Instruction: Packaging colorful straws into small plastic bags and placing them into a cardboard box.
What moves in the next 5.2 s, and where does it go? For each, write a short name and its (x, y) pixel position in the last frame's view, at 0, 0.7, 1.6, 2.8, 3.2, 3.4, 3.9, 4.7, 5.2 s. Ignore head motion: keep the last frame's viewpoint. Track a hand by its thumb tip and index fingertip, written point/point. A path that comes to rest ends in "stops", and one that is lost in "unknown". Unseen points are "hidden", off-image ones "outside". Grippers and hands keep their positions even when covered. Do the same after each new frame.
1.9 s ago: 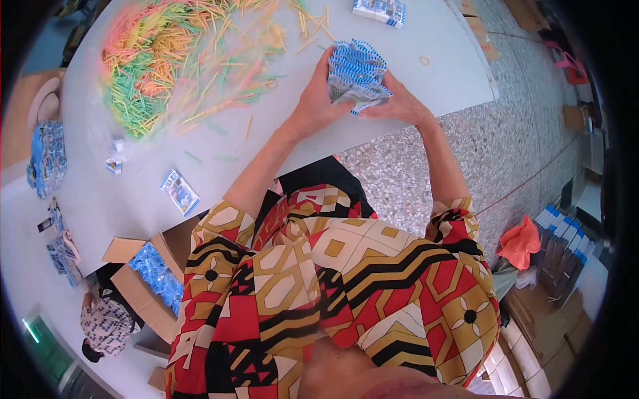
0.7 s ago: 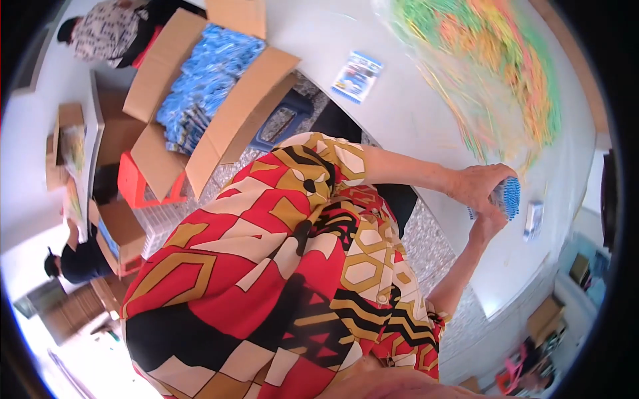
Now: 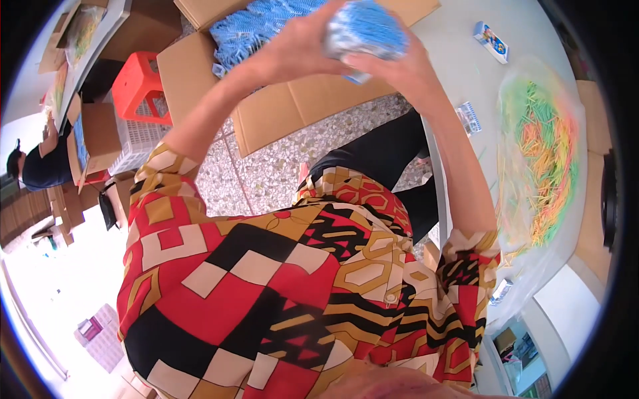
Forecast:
bundle of blue-striped packets: (365, 34) (285, 65) (283, 61) hidden hidden hidden hidden hidden hidden
stack of empty blue-edged plastic bags: (467, 119) (467, 119) (467, 119) (467, 119) (447, 119) (444, 121) (455, 139) (479, 188) (481, 180)
left hand: (350, 73)/(343, 7) (280, 91)/(286, 54) (275, 74)/(276, 52) (430, 106)/(441, 83) (423, 118)/(433, 93) (422, 118)/(432, 91) (455, 138)/(458, 135) (478, 183)/(479, 185) (474, 188)/(479, 181)
right hand: (350, 57)/(361, 25) (278, 78)/(282, 45) (282, 75)/(294, 59) (456, 141)/(466, 133) (450, 121)/(462, 111) (447, 125)/(454, 116) (464, 133)/(466, 130) (484, 182)/(482, 180) (479, 190)/(478, 189)

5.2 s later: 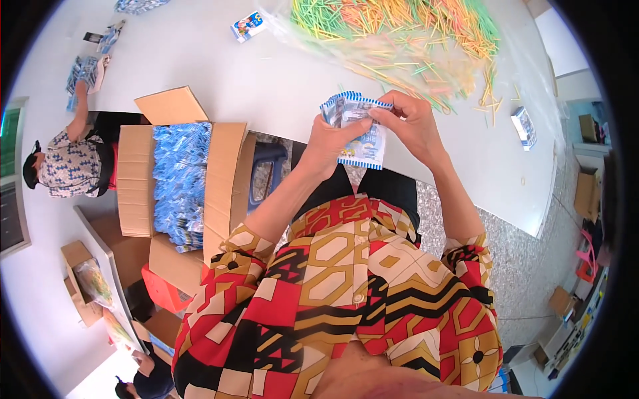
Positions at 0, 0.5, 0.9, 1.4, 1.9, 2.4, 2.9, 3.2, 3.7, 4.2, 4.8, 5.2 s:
stack of empty blue-edged plastic bags: (344, 118) (337, 119) (332, 119) (344, 131) (342, 121) (323, 110) (297, 105) (301, 105) (299, 109) (301, 108) (309, 107) (306, 110)
small blue-edged plastic bag: (367, 135) (367, 132) (361, 127) (369, 145) (367, 129) (347, 115) (327, 108) (332, 110) (332, 112) (333, 112) stops
handful of colorful straws: hidden hidden hidden hidden hidden hidden hidden hidden hidden (342, 28) (350, 28) (370, 28)
left hand: (365, 121)/(364, 107) (360, 127)/(361, 110) (360, 125)/(355, 110) (363, 143)/(358, 135) (365, 135)/(362, 125) (351, 119)/(346, 113) (330, 115)/(326, 104) (334, 117)/(330, 106) (335, 122)/(331, 111) stops
right hand: (374, 113)/(376, 111) (374, 114)/(370, 110) (384, 117)/(383, 97) (370, 136)/(372, 127) (371, 124)/(366, 115) (349, 108)/(346, 100) (318, 35)/(332, 28) (307, 35)/(326, 21) (323, 33)/(329, 28) (347, 15)/(341, 10) (344, 14)/(340, 16) (361, 2)/(355, 5)

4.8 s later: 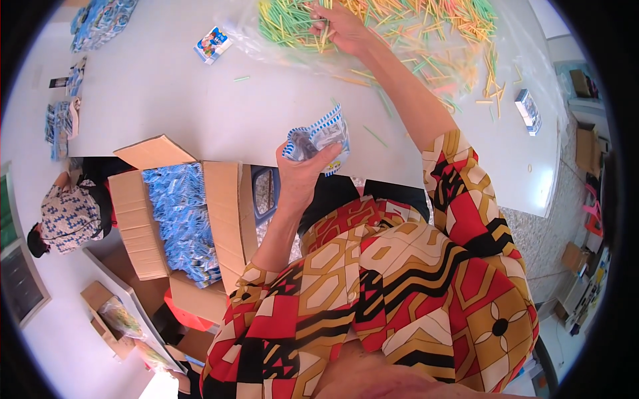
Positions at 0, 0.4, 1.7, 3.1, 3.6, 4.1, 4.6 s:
stack of empty blue-edged plastic bags: (300, 146) (298, 148) (315, 142) (347, 141) (360, 143) (363, 144) (366, 139)
small blue-edged plastic bag: (332, 136) (328, 138) (347, 133) (380, 137) (394, 137) (394, 141) (400, 133)
handful of colorful straws: (323, 24) (346, 21) (414, 80) (426, 117) (414, 123) (429, 141) (419, 133)
left hand: (336, 146)/(327, 130) (332, 147)/(323, 131) (350, 145)/(343, 129) (371, 148)/(362, 143) (373, 148)/(366, 140) (387, 154)/(380, 147) (389, 150)/(383, 142)
right hand: (314, 10)/(310, 13) outside (402, 68)/(397, 83) (457, 47)/(439, 52) (417, 60)/(401, 79) (471, 102)/(433, 112) (427, 74)/(408, 103)

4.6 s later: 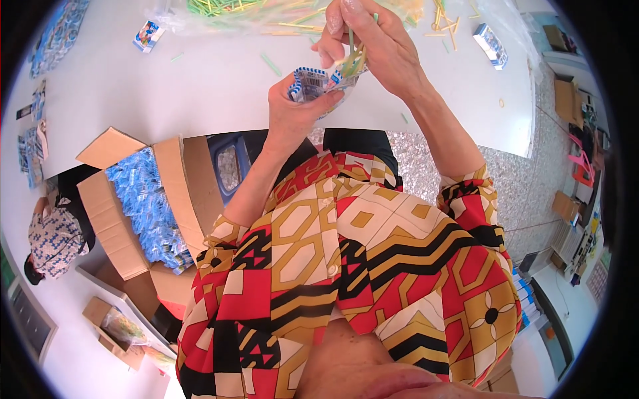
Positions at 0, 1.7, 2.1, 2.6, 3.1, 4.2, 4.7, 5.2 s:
stack of empty blue-edged plastic bags: (309, 86) (296, 64) (240, 69) (247, 74) (264, 77) (274, 76) (280, 76) (274, 78)
small blue-edged plastic bag: (345, 74) (328, 55) (271, 54) (278, 62) (294, 65) (309, 66) (315, 68) (303, 69)
handful of colorful straws: (352, 58) (340, 39) (279, 37) (290, 40) (309, 50) (321, 54) (327, 58) (319, 56)
single yellow straw: hidden hidden (329, 61) (332, 62) (341, 51) hidden hidden hidden
left hand: (336, 92)/(329, 86) (329, 70)/(322, 61) (279, 65)/(268, 52) (283, 72)/(274, 60) (296, 78)/(288, 69) (304, 81)/(295, 73) stops
right hand: outside/(334, 29) outside/(326, 6) (332, 61)/(336, 43) (336, 81)/(338, 67) (344, 58)/(336, 49) (369, 74)/(357, 63) (364, 41)/(354, 24) (334, 55)/(320, 43)

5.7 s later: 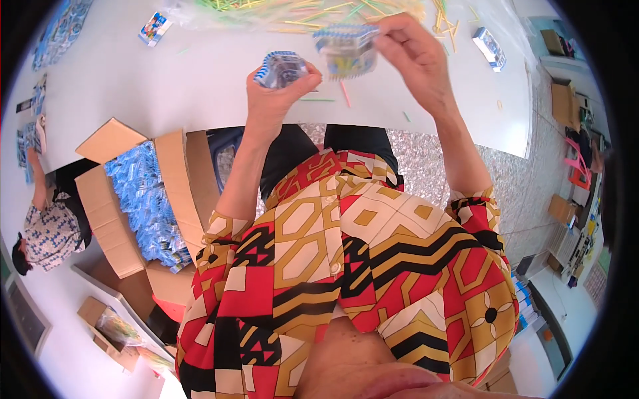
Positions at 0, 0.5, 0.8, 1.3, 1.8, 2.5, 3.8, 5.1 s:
stack of empty blue-edged plastic bags: (281, 70) (298, 78) (311, 78) (315, 67) (308, 71) (292, 81) (286, 90) (268, 89)
small blue-edged plastic bag: (347, 52) (529, 75) (536, 79) (508, 55) stops
small blue-edged plastic bag: hidden hidden hidden hidden hidden (332, 77) (315, 78) (299, 70)
handful of colorful straws: (346, 60) (449, 53) (475, 53) hidden hidden hidden hidden hidden
left hand: (314, 79)/(306, 68) (310, 67)/(315, 65) (323, 69)/(328, 68) (336, 70)/(337, 62) (334, 75)/(327, 64) (325, 87)/(320, 73) (319, 90)/(307, 88) (299, 82)/(291, 80)
right hand: (376, 44)/(371, 37) (468, 54)/(468, 51) (493, 56)/(492, 55) (500, 58)/(509, 60) (338, 68)/(338, 63) (336, 66)/(331, 62) (344, 85)/(336, 74) (317, 17)/(315, 12)

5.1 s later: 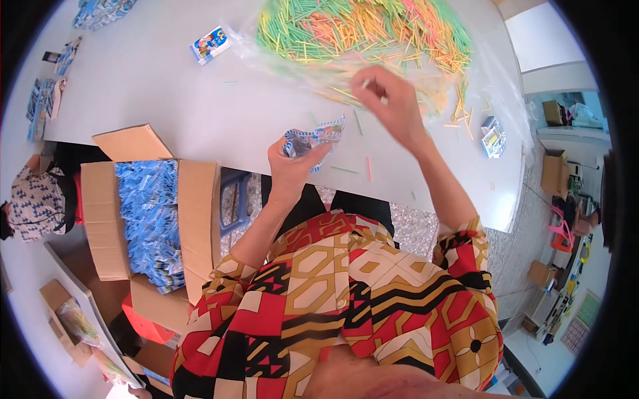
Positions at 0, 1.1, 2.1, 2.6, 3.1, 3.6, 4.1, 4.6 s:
stack of empty blue-edged plastic bags: (300, 145) (302, 151) (305, 151) (304, 150) (294, 142) (298, 126) (312, 119) (323, 121)
small blue-edged plastic bag: (329, 135) (334, 140) (337, 142) (336, 141) (325, 132) (335, 116) (346, 113) (355, 119)
handful of mostly green straws: hidden hidden hidden hidden (351, 35) (365, 46) (405, 74) (410, 81)
left hand: (327, 145)/(320, 142) (331, 151)/(325, 147) (338, 152)/(331, 151) (334, 153)/(330, 147) (326, 142)/(319, 137) (330, 125)/(320, 125) (341, 125)/(335, 119) (350, 129)/(345, 122)
right hand: (355, 92)/(354, 88) (326, 56)/(328, 45) (319, 39)/(323, 34) (328, 36)/(331, 34) (341, 35)/(346, 31) (356, 45)/(360, 45) (403, 62)/(402, 64) (410, 69)/(403, 69)

